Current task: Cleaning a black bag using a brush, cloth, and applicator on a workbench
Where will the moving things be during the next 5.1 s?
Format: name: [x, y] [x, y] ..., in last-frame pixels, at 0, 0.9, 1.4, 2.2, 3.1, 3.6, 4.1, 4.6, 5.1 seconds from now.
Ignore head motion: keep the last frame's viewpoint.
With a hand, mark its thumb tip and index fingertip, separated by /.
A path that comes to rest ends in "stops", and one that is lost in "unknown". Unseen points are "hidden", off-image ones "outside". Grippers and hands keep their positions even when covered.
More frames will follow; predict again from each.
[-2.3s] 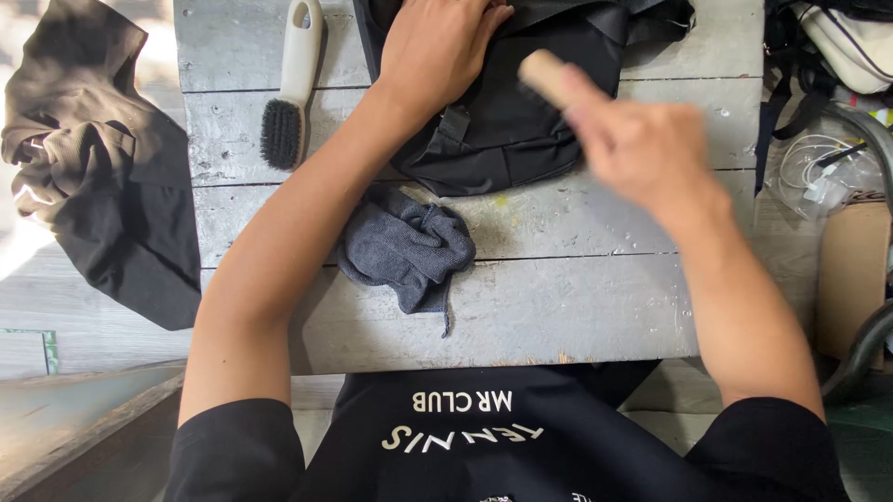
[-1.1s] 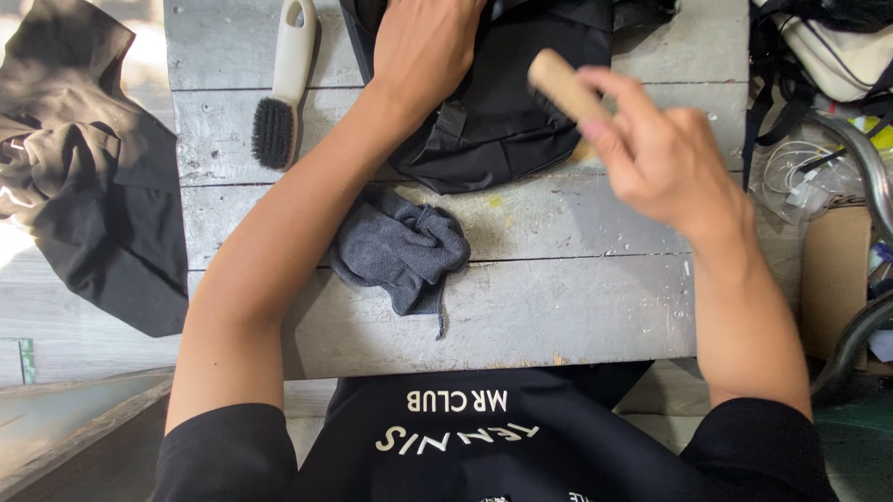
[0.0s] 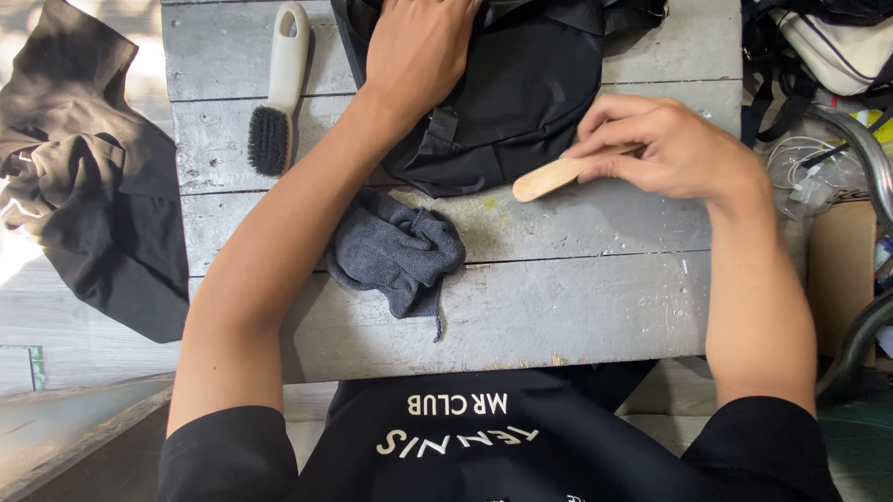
wooden-handled brush: [569, 169] [540, 124] [577, 66] [591, 63] [561, 117] [563, 126] [574, 125] [597, 89] [592, 96]
left hand: [469, 5]/[465, 7] [500, 20]/[475, 1] stops
right hand: [582, 167]/[566, 148] [555, 133]/[548, 109] [589, 87]/[578, 57] [609, 89]/[586, 74] [582, 126]/[567, 96] [582, 142]/[555, 113] [588, 144]/[560, 93] [604, 113]/[586, 66] [600, 121]/[569, 84]

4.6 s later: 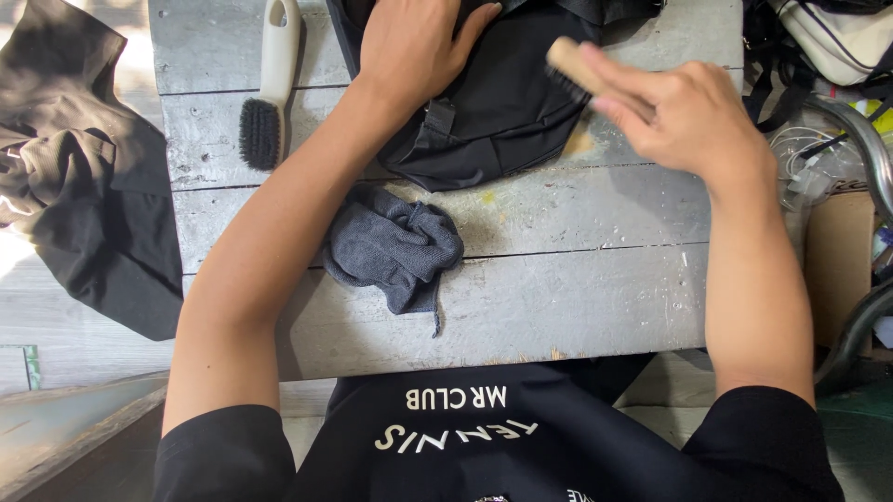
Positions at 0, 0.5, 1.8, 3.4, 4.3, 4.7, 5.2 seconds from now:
wooden-handled brush: [597, 78] [592, 85] [624, 51] [621, 95] [562, 150] [579, 125] [541, 134]
right hand: [605, 102]/[587, 54] [601, 111]/[569, 72] [622, 71]/[625, 49] [630, 112]/[617, 93] [581, 153]/[557, 129] [590, 136]/[571, 114] [559, 149]/[547, 121]

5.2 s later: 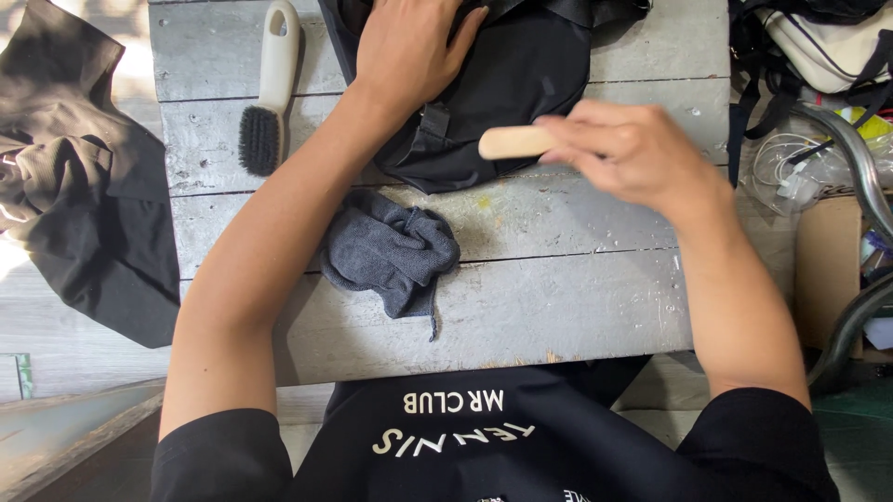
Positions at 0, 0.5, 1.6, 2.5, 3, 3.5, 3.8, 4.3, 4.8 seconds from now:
wooden-handled brush: [536, 141] [563, 149] [597, 118] [665, 37] [648, 66] [647, 84] stops
dark blue-gray cloth: [391, 251] [391, 251] [391, 251] [391, 251] [391, 251] [391, 251] [386, 249] [576, 68] [494, 111]
left hand: [482, 10]/[455, 12] [482, 10]/[457, 11] [481, 11]/outside [483, 10]/outside [482, 11]/outside [482, 11]/[464, 1] [492, 11]/outside [498, 15]/outside [496, 14]/outside
right hand: [553, 155]/[541, 128] [582, 151]/[563, 135] [609, 136]/[596, 116] [664, 55]/[673, 25] [646, 92]/[660, 51] [517, 179]/[520, 142] [419, 284]/[399, 270] [571, 92]/[568, 65] [513, 138]/[497, 146]

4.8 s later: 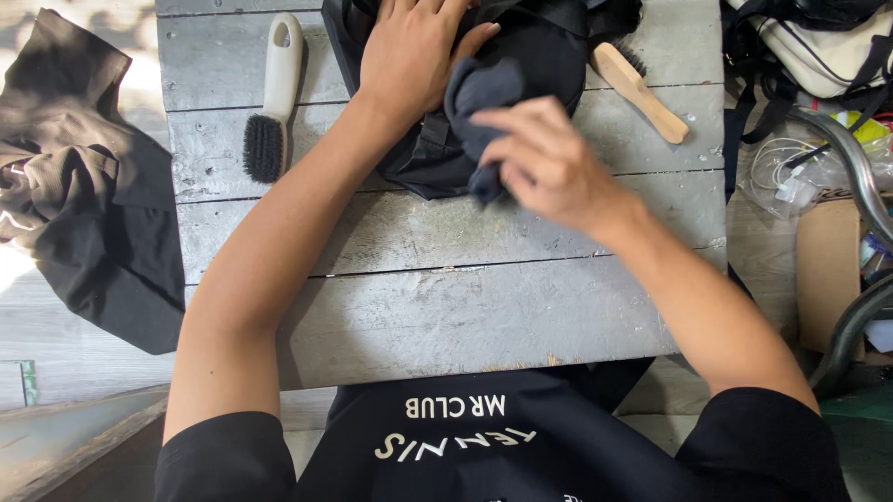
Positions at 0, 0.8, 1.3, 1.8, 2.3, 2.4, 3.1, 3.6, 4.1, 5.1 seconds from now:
black backpack: [474, 72] [471, 76] [475, 75] [476, 80] [471, 79] [473, 80] [469, 73] [471, 77] [469, 77] [454, 62]
dark blue-gray cloth: [491, 119] [508, 137] [521, 151] [560, 122] [530, 115] [530, 113] [500, 162] [569, 159] [571, 245] [560, 235]
left hand: [491, 25]/outside [492, 26]/outside [492, 25]/[471, 2] [491, 26]/[469, 1] [490, 25]/outside [492, 24]/outside [491, 24]/outside [490, 23]/outside [491, 21]/[463, 2] [501, 196]/[472, 181]
right hand: [509, 144]/[494, 152] [486, 173]/[485, 136] [503, 151]/[499, 133] [535, 112]/[532, 97] [522, 142]/[503, 102] [525, 134]/[499, 101] [510, 149]/[483, 153] [597, 108]/[589, 100] [537, 236]/[523, 232] [626, 90]/[649, 65]

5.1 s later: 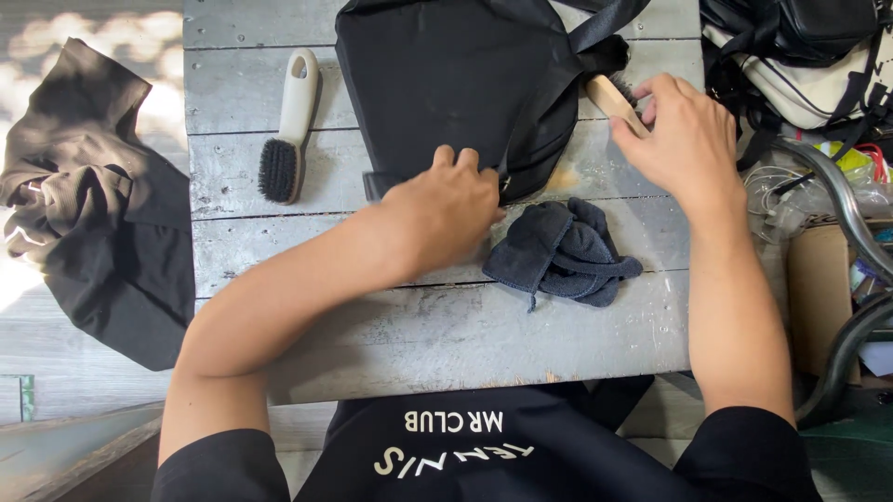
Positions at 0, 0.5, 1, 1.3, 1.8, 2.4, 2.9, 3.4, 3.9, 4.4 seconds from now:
black backpack: [460, 95] [469, 101] [476, 105] [503, 110] [516, 157] [524, 152] [548, 126] [548, 126] [531, 125] [510, 121]
wooden-handled brush: [622, 112] [666, 78] [559, 227] [700, 162] [586, 218] [598, 209] [658, 157] [590, 128] [550, 126] [553, 93]
dark blue-gray cloth: [558, 252] [558, 252] [559, 271] [644, 252] [581, 284] [587, 288] [600, 232] [328, 230] [322, 267] [322, 267]
right hand: [618, 121]/[638, 99] [660, 98]/[680, 42] [558, 270]/[584, 241] [714, 217]/[673, 213] [581, 270]/[583, 253] [605, 242]/[551, 202] [618, 233]/[635, 198] [546, 165]/[576, 140] [519, 145]/[555, 116] [558, 103]/[565, 76]

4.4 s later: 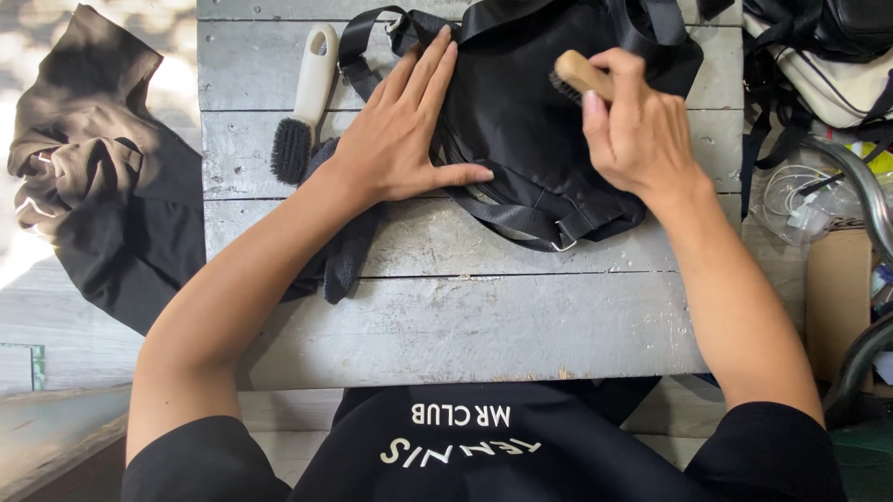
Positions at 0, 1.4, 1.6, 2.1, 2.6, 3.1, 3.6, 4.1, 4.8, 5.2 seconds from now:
wooden-handled brush: [589, 81] [484, 107] [492, 76] [482, 99] [490, 91] [504, 108] [516, 100] [516, 162] [531, 175] [535, 185]
left hand: [493, 179]/[453, 44] [480, 214]/[435, 45] [481, 216]/[423, 35] [481, 217]/[426, 38] [480, 216]/[429, 40] [480, 217]/[435, 44] [481, 215]/[437, 46] [486, 185]/[439, 45] [488, 197]/[442, 43] [488, 195]/[442, 41]
right hand: [595, 92]/[603, 63] [505, 136]/[479, 91] [510, 102]/[497, 56] [499, 119]/[479, 78] [507, 115]/[488, 71] [530, 126]/[500, 94] [538, 123]/[517, 97] [534, 175]/[509, 148] [550, 196]/[528, 165] [552, 204]/[532, 175]

